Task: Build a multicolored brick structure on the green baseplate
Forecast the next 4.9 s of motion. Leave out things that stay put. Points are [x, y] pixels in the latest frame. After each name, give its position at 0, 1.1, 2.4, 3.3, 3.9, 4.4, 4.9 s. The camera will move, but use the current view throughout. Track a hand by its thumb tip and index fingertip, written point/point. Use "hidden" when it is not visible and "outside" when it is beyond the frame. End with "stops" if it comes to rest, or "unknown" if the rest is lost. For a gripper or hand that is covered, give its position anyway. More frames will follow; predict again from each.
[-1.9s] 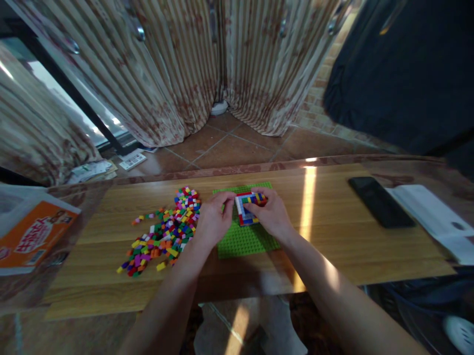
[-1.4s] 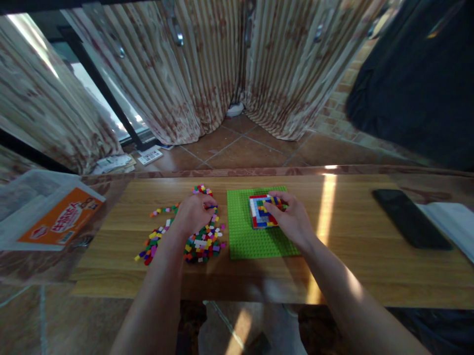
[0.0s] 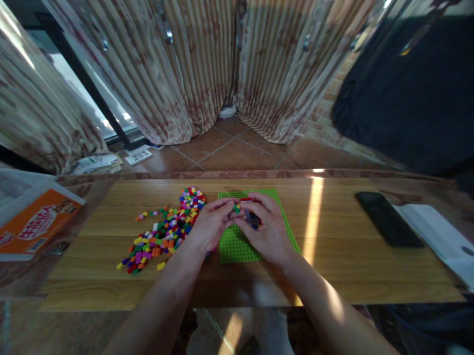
left hand: [238, 203]/[238, 202] [244, 210]/[246, 214] [244, 210]/[244, 213] [249, 212]/[252, 213] [243, 209]/[245, 212] [243, 210]/[246, 213] [236, 206]/[241, 205]
right hand: [239, 218]/[238, 207] [261, 201]/[254, 201] [258, 211]/[254, 213] [249, 211]/[245, 207] [257, 207]/[253, 209] [253, 212]/[248, 215] [255, 210]/[252, 208]

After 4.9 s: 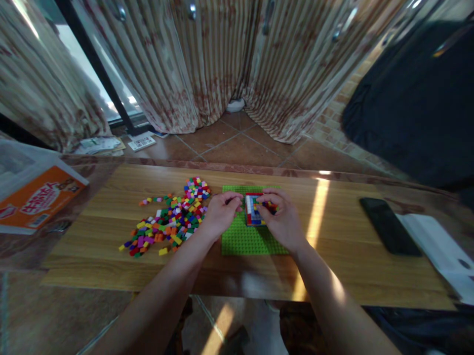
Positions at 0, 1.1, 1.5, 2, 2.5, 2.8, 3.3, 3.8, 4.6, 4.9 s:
small green brick: hidden [237, 200] [241, 202] [246, 205] hidden hidden hidden hidden hidden hidden
left hand: [241, 200]/[246, 200] [234, 183]/[247, 191] [241, 185]/[254, 192] [249, 202]/[251, 195] [244, 199]/[246, 195] [243, 205]/[246, 200] [244, 208]/[250, 205] [246, 206]/[251, 206] [240, 207]/[245, 204] [213, 197]/[217, 194]
right hand: [259, 205]/[257, 203] [249, 207]/[245, 200] [246, 206]/[243, 203] [250, 208]/[247, 206] [261, 201]/[256, 199] [260, 208]/[255, 207] [256, 208]/[255, 209] [256, 207]/[255, 211] [274, 196]/[270, 197] [273, 197]/[273, 194]

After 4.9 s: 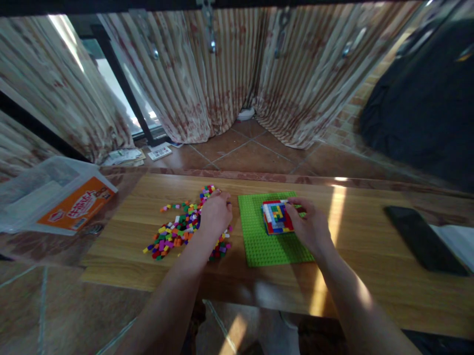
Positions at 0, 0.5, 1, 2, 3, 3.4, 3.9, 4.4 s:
small purple brick: hidden hidden [263, 212] [275, 213] hidden hidden hidden hidden
small white brick: hidden hidden hidden hidden [230, 200] [247, 203] [266, 208] [265, 209]
small blue brick: hidden hidden hidden hidden [226, 201] [243, 204] [260, 210] hidden
left hand: [228, 203]/[231, 201] [241, 204]/[245, 203] [264, 210]/[265, 208] [218, 206]/[220, 202] [227, 204]/[229, 203] [246, 209]/[247, 207] [265, 215]/[262, 210] [268, 214]/[267, 212]
right hand: [288, 204]/[287, 201] [284, 207]/[281, 204] [262, 216]/[257, 210] [280, 214]/[275, 213] [270, 218]/[270, 222] [271, 218]/[270, 216] [268, 214]/[264, 212] [270, 213]/[265, 213]

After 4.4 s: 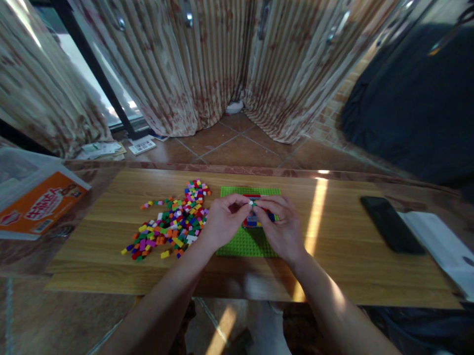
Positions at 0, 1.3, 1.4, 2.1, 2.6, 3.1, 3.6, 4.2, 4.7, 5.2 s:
left hand: [253, 208]/[253, 206] [245, 206]/[247, 205] [245, 207]/[247, 207] [246, 206]/[248, 207] [247, 207]/[251, 204] [250, 211]/[253, 204] [241, 204]/[245, 201] stops
right hand: [256, 207]/[251, 207] [262, 212]/[260, 215] [262, 212]/[260, 215] [261, 211]/[258, 216] [263, 207]/[259, 207] [256, 208]/[250, 209] [273, 202]/[266, 203] [264, 208]/[259, 212] [262, 209]/[257, 213] [263, 207]/[261, 208]

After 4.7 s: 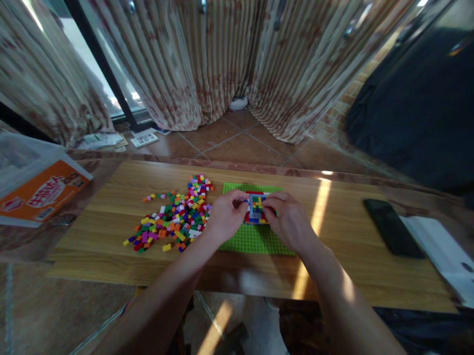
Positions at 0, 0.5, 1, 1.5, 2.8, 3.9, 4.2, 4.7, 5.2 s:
small blue brick: hidden hidden hidden [256, 204] [271, 207] [263, 211] [261, 210] [260, 210] hidden
left hand: [246, 205]/[251, 202] [246, 204]/[250, 202] [247, 205]/[252, 203] [252, 206]/[255, 204] [248, 202]/[251, 201] [248, 203]/[252, 202] [245, 202]/[250, 200] [243, 201]/[248, 199] [218, 183]/[220, 180]
right hand: [265, 207]/[260, 211] [266, 205]/[264, 206] [266, 204]/[264, 206] [261, 205]/[256, 203] [271, 211]/[269, 205] [265, 212]/[264, 207] [264, 208]/[265, 208] [263, 208]/[264, 209] [254, 216]/[251, 219]

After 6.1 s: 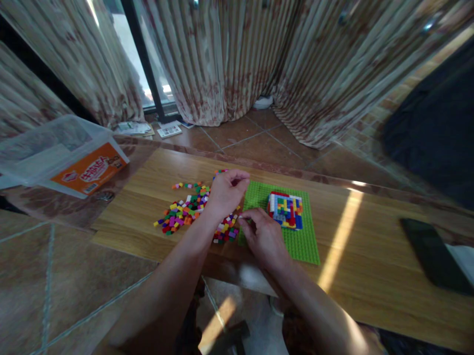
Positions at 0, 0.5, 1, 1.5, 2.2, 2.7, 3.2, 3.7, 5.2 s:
left hand: [248, 182]/[251, 179] [258, 191]/[260, 191] [259, 193]/[262, 194] [260, 194]/[264, 194] [273, 208]/[274, 204] [253, 185]/[255, 183] [252, 186]/[256, 187] [253, 188]/[256, 187] [256, 190]/[259, 190]
right hand: [242, 219]/[238, 221] [305, 207]/[302, 203] [299, 213]/[293, 211] [300, 211]/[297, 207] [299, 210]/[300, 212] [272, 222]/[267, 223] [239, 234]/[234, 231] [252, 224]/[246, 224] [298, 213]/[301, 212]

